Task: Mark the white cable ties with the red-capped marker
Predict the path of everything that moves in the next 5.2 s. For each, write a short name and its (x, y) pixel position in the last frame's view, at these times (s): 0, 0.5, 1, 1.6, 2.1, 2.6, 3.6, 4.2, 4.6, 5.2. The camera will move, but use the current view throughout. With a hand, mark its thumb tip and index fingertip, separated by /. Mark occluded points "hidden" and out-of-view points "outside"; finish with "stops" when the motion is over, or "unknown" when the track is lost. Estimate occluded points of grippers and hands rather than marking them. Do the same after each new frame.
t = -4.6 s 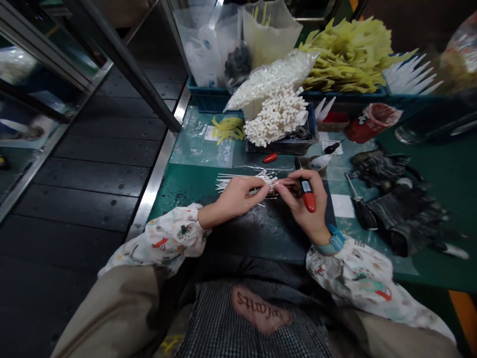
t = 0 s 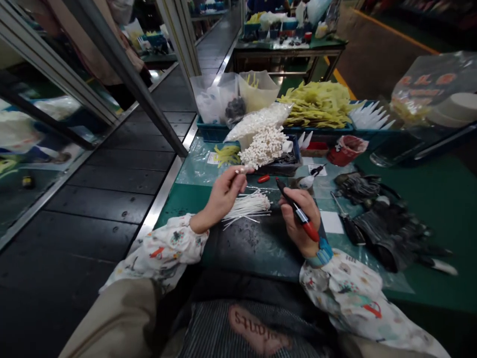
black marker with red end: (298, 211) (295, 203) (297, 203) (294, 200) (297, 199) (298, 225) (295, 205) (298, 200) (291, 209) (298, 211)
small bunch of white cable ties: (240, 173) (257, 201) (257, 203) (255, 203) (257, 202) (251, 200) (254, 202) (250, 205) (253, 205) (250, 215)
left hand: (246, 176)/(249, 177) (266, 201)/(262, 215) (268, 205)/(263, 218) (268, 205)/(263, 219) (265, 203)/(262, 216) (258, 199)/(252, 212) (261, 201)/(260, 211) (262, 199)/(262, 212) (266, 205)/(261, 222) (265, 205)/(264, 219)
right hand: (282, 206)/(282, 192) (272, 201)/(282, 192) (271, 202)/(283, 193) (271, 201)/(283, 192) (276, 197)/(285, 189) (274, 218)/(275, 208) (271, 199)/(282, 196) (275, 198)/(286, 194) (265, 204)/(278, 202) (270, 208)/(286, 204)

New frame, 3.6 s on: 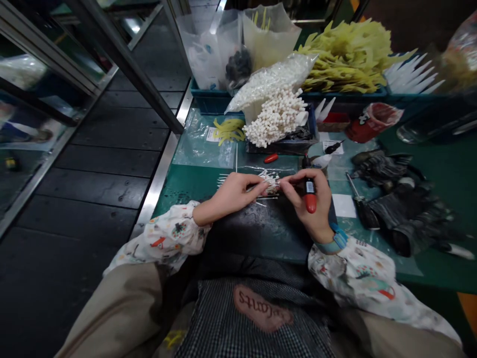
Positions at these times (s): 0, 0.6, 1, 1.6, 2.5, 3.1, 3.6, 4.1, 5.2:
black marker with red end: (309, 189) (314, 184) (305, 194) (314, 197) (312, 213) (324, 205) (320, 203) (319, 204) (296, 210)
small bunch of white cable ties: (261, 186) (256, 189) (260, 189) (256, 201) (257, 183) (257, 187) hidden hidden hidden
single white cable tie: (236, 158) (236, 158) (236, 158) (236, 158) (236, 158) (236, 158) (234, 164) (250, 172) (251, 177)
left hand: (269, 184)/(267, 195) (271, 183)/(269, 197) (275, 190)/(269, 207) (275, 189)/(272, 204) (265, 185)/(260, 193) (266, 192)/(264, 187) (231, 168)/(241, 170) (243, 166)/(249, 167) (260, 178)/(260, 180)
right hand: (281, 182)/(293, 179) (286, 181)/(300, 177) (274, 188)/(288, 185) (280, 193)/(299, 189) (287, 202)/(286, 196) (299, 194)/(297, 185) (297, 193)/(296, 184) (300, 193)/(300, 183) (278, 199)/(277, 193)

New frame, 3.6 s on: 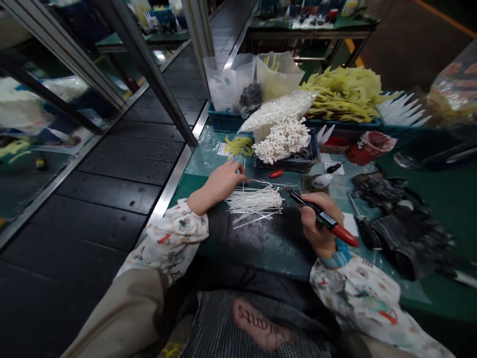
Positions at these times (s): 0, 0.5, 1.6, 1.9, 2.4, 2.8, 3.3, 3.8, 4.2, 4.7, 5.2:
black marker with red end: (323, 218) (322, 218) (300, 223) (306, 224) (313, 224) (311, 227) (309, 230) (307, 228) (305, 226) (310, 228) (330, 209)
single white cable tie: (244, 177) (259, 185) (261, 189) (260, 189) (261, 183) hidden hidden hidden hidden hidden hidden
small bunch of white cable ties: hidden hidden hidden hidden hidden (257, 145) (247, 138) (244, 133) (236, 141) (212, 143) (266, 189)
left hand: (239, 180)/(248, 183) (252, 179)/(257, 181) (266, 191)/(266, 193) (266, 190)/(265, 191) (256, 177)/(259, 176) (260, 153)/(262, 145) (255, 134)/(252, 137) (244, 134)/(249, 130) (244, 136)/(244, 139) (216, 143)/(225, 129) (278, 185)/(281, 181)
right hand: (302, 207)/(300, 198) (304, 207)/(304, 198) (283, 211)/(283, 205) (288, 211)/(287, 206) (296, 209)/(297, 202) (296, 214)/(296, 208) (293, 216)/(291, 211) (290, 213)/(289, 208) (289, 213)/(287, 207) (293, 213)/(293, 207) (311, 205)/(316, 191)

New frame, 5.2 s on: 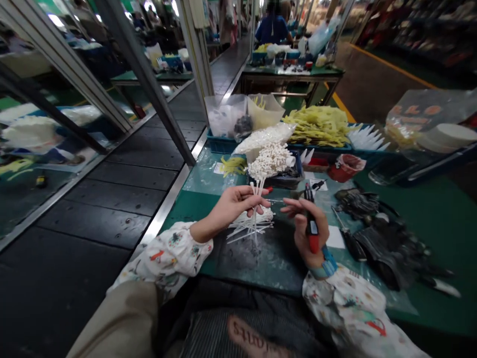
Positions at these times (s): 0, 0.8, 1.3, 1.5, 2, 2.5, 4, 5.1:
black marker with red end: (311, 219) (299, 215) (300, 218) (300, 217) (299, 214) (299, 215) (312, 231) (298, 218)
small bunch of white cable ties: (256, 202) (259, 219) (259, 214) (260, 215) (260, 214) (259, 213) (255, 210) (258, 213)
left hand: (264, 197)/(268, 195) (276, 216)/(271, 228) (271, 214)/(265, 227) (271, 216)/(263, 229) (270, 212)/(263, 226) (271, 214)/(262, 227) (265, 205)/(263, 217) (268, 213)/(261, 225)
right hand: (295, 216)/(298, 203) (278, 209)/(285, 203) (275, 212)/(280, 207) (274, 213)/(282, 207) (274, 212)/(283, 204) (273, 212)/(284, 206) (293, 222)/(293, 205) (273, 212)/(282, 207)

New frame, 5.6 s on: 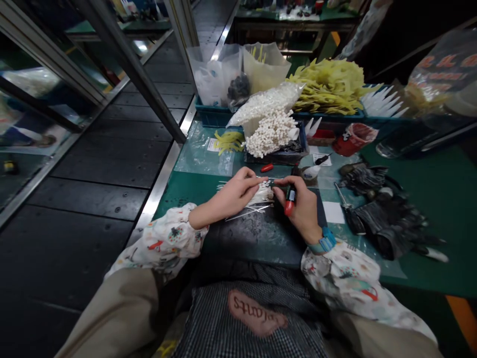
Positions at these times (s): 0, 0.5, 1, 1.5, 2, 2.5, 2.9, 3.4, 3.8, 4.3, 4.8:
black marker with red end: (291, 197) (311, 214) (302, 214) (313, 208) (310, 208) (310, 211) (312, 213) (305, 199) (302, 194) (300, 193) (298, 191)
small bunch of white cable ties: hidden hidden hidden hidden (245, 142) (233, 132) (215, 116) (257, 181) (260, 193) stops
left hand: (259, 185)/(270, 179) (260, 186)/(260, 187) (264, 191)/(263, 193) (253, 184)/(255, 184) (247, 150)/(249, 142) (240, 129)/(238, 127) (221, 115)/(225, 119) (269, 179)/(266, 189) (271, 194)/(267, 206) (269, 192)/(268, 204) (266, 193)/(264, 203)
right hand: (273, 189)/(279, 184) (288, 202)/(288, 191) (281, 200)/(280, 200) (290, 195)/(288, 191) (289, 197)/(287, 193) (290, 198)/(288, 196) (292, 199)/(290, 195) (290, 185)/(290, 178) (276, 190)/(287, 182) (274, 191)/(285, 182) (272, 192)/(283, 182)

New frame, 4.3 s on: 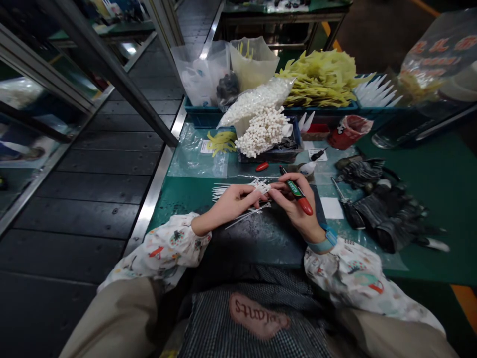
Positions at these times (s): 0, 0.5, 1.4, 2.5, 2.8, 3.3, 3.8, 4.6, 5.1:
black marker with red end: (296, 192) (294, 190) (297, 188) (312, 203) (299, 215) (297, 215) (295, 193) (300, 193) (294, 194)
left hand: (265, 193)/(265, 205) (262, 194)/(260, 204) (262, 195)/(262, 204) (253, 185)/(248, 197) (255, 188)/(246, 201) (255, 188)/(246, 201) (257, 189)/(253, 202) (265, 196)/(268, 204) (262, 195)/(262, 206)
right hand: (269, 192)/(280, 182) (268, 193)/(278, 182) (270, 190)/(284, 179) (290, 191)/(285, 178) (273, 203)/(275, 198) (274, 203)/(275, 202) (267, 190)/(279, 186) stops

